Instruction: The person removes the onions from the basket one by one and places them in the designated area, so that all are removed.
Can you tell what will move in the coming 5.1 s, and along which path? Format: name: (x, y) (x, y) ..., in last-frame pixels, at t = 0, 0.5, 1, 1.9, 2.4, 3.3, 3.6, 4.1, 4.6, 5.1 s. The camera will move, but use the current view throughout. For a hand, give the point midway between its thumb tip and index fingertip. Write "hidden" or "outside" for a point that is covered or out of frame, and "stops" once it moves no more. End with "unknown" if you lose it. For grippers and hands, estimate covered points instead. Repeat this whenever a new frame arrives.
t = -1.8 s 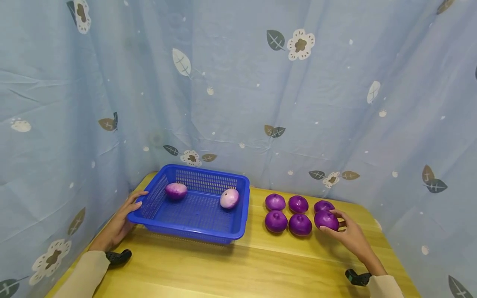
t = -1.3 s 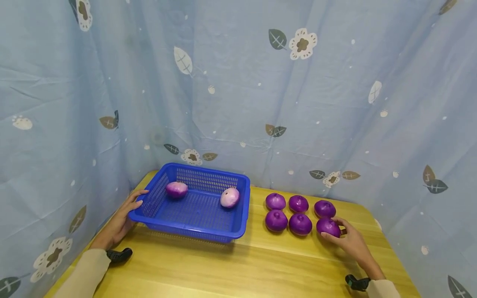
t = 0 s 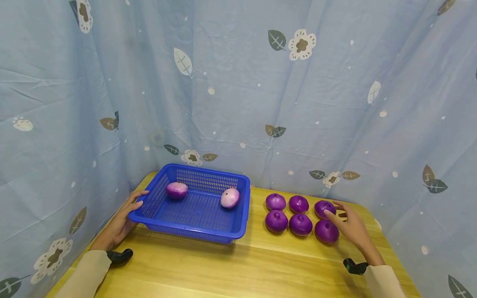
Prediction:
purple onion with pale underside: (177, 190) (177, 190) (177, 190) (177, 190) (177, 190) (177, 190) (176, 191) (173, 198) (177, 204) (193, 204)
right hand: (328, 207) (298, 186) (264, 173) (224, 174) (201, 177) (176, 190) (174, 193) (171, 200) (168, 207) (184, 208)

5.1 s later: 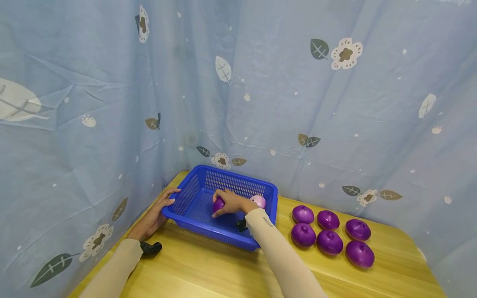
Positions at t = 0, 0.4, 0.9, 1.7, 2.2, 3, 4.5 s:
purple onion with pale underside: (220, 205) (224, 205) (223, 204) (221, 198) (230, 191) (249, 188) (288, 208)
right hand: (211, 209) (215, 204) (218, 205) (216, 198) (225, 191) (245, 188) (285, 208)

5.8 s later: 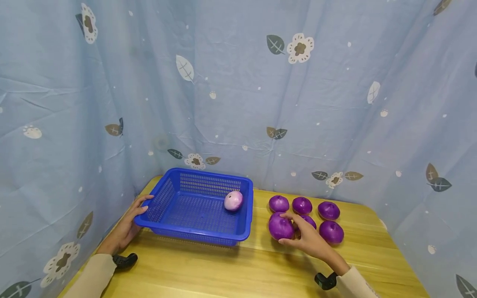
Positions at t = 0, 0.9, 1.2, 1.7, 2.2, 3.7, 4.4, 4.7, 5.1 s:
purple onion with pale underside: (281, 227) (281, 239) (283, 242) (282, 242) (259, 244) stops
right hand: (279, 228) (280, 240) (280, 243) (281, 244) (282, 239) (238, 190) (220, 191) (216, 193) (218, 200)

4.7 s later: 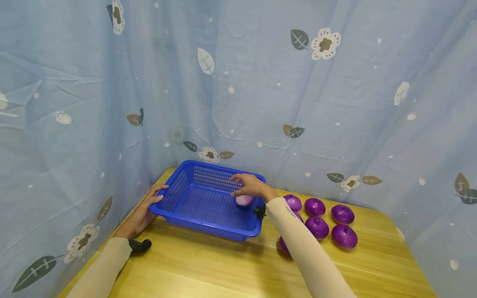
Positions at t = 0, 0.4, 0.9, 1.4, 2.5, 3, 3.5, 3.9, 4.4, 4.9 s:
light purple onion with pale underside: (244, 199) (245, 198) (239, 196) (238, 199) (235, 196) (235, 188) (240, 185) (248, 185) (261, 189) (275, 196)
right hand: (229, 188) (230, 196) (229, 190) (227, 198) (229, 198) (228, 189) (234, 187) (242, 185) (256, 189) (268, 195)

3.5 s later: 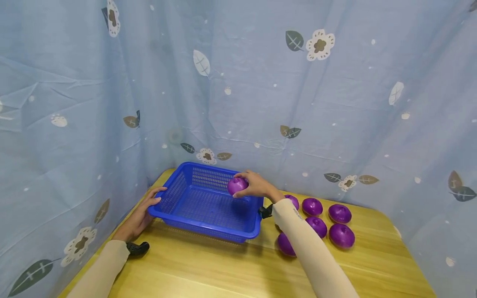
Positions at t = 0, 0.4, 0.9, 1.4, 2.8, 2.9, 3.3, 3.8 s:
light purple onion with pale underside: (238, 186) (246, 186) (259, 190) (272, 197) (303, 218) (305, 220) (313, 231) (321, 243)
right hand: (232, 187) (240, 186) (253, 189) (266, 196) (298, 217) (300, 220) (308, 229) (317, 242)

